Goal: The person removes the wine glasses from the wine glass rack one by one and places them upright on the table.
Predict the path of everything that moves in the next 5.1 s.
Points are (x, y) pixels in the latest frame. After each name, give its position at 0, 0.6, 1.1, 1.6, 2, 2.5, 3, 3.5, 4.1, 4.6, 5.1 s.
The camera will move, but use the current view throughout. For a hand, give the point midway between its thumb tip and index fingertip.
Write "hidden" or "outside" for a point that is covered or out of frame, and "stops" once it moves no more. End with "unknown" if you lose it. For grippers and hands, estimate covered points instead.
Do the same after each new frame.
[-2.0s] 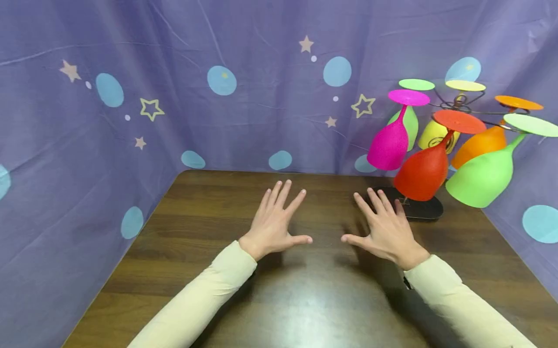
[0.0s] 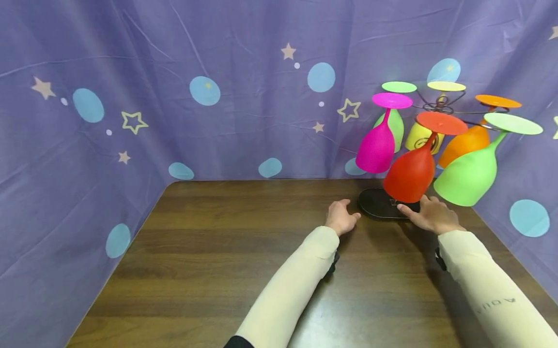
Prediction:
metal wine glass rack with black base: (421, 159) (421, 159) (421, 159) (416, 159) (410, 160) (401, 161) (390, 162) (382, 163) (373, 163) (365, 164) (360, 165)
green plastic wine glass: (478, 166) (478, 166) (478, 166) (471, 167) (463, 168) (451, 171) (437, 172) (424, 172) (413, 173) (405, 173) (400, 171)
orange plastic wine glass: (470, 140) (470, 140) (470, 140) (468, 141) (462, 142) (452, 145) (442, 146) (432, 147) (423, 148) (415, 149) (412, 150)
left hand: (348, 207) (364, 210) (365, 212) (360, 214) (353, 210) (347, 211) (337, 211) (328, 209) (322, 211) (316, 210) (313, 213)
right hand: (401, 202) (410, 204) (411, 206) (407, 210) (405, 206) (398, 200) (388, 202) (379, 204) (369, 204) (364, 204) (360, 203)

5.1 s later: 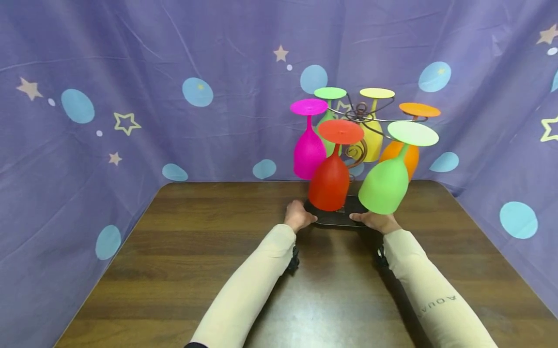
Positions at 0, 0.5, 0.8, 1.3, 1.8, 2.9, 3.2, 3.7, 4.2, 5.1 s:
metal wine glass rack with black base: (352, 166) (344, 166) (337, 168) (328, 166) (320, 167) (306, 167) (303, 167) (300, 166) stops
green plastic wine glass: (391, 173) (382, 174) (375, 174) (365, 173) (359, 173) (341, 175) (338, 175) stops
orange plastic wine glass: (403, 152) (394, 151) (387, 154) (376, 153) (368, 154) (346, 155) (342, 155) (338, 155) (334, 159) (334, 159)
left hand: (306, 215) (298, 215) (294, 217) (288, 218) (283, 219) (272, 221) (269, 221) stops
right hand: (353, 205) (345, 205) (340, 206) (332, 205) (327, 205) (313, 209) (311, 206) (310, 206) unknown

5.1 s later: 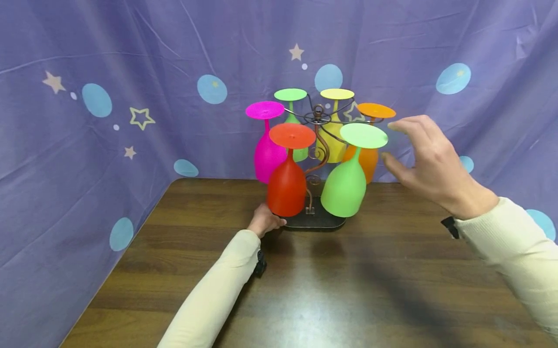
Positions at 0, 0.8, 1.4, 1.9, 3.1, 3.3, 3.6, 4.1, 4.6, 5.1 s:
green plastic wine glass: (349, 175) (342, 181) (329, 183) (320, 175) (333, 163) (340, 168) (348, 174) (353, 208) (337, 230) (320, 231)
left hand: (277, 220) (277, 218) (275, 213) (273, 215) (273, 216) (273, 216) (273, 216) (281, 219) (301, 249) (285, 239)
right hand: (383, 142) (367, 148) (343, 147) (328, 136) (346, 112) (356, 117) (372, 127) (382, 170) (368, 200) (361, 220)

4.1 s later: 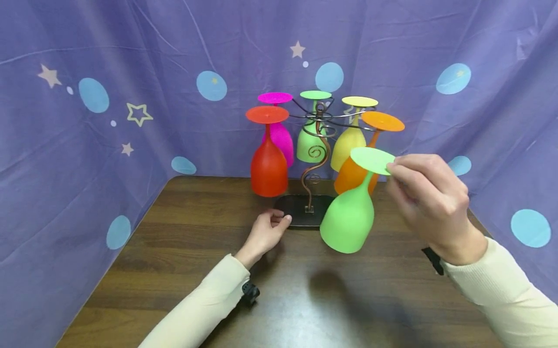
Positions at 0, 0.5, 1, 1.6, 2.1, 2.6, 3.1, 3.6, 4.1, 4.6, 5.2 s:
green plastic wine glass: (354, 208) (338, 229) (320, 230) (302, 228) (276, 225) (244, 207) (219, 181) (210, 172) (198, 172) (193, 177) (194, 176)
left hand: (281, 218) (301, 248) (285, 238) (267, 232) (244, 227) (221, 212) (206, 185) (199, 172) (188, 166) stops
right hand: (386, 170) (370, 200) (362, 220) (351, 232) (352, 218) (342, 208) (335, 207) stops

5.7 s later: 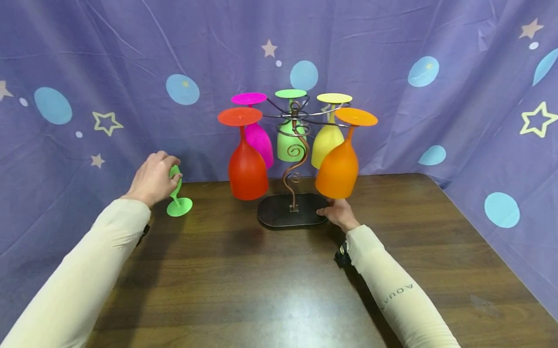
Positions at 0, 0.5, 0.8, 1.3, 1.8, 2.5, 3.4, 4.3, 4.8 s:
left hand: (173, 170) (212, 183) (230, 196) (248, 208) (254, 212) stops
right hand: (316, 203) (316, 202) (315, 203) (316, 203) (316, 204) (317, 201) (371, 127) (360, 121) (360, 119)

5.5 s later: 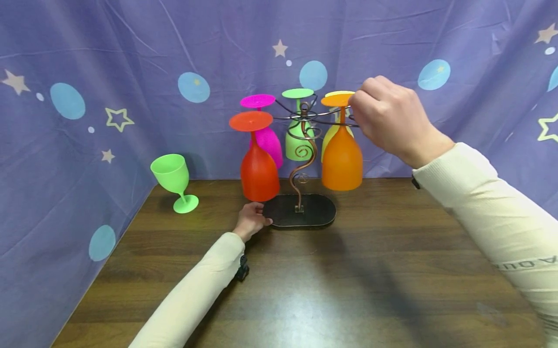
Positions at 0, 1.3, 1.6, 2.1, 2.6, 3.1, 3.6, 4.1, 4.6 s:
orange plastic wine glass: (342, 150) (381, 167) (380, 187) (361, 208) (340, 213) (327, 220) (319, 222) (290, 233) (254, 232)
left hand: (261, 215) (262, 214) (261, 214) (262, 215) (286, 230) (301, 234) (290, 234) (261, 241) (225, 233)
right hand: (352, 103) (406, 124) (403, 148) (384, 175) (369, 184) (359, 194) (354, 201) (351, 202) (342, 205)

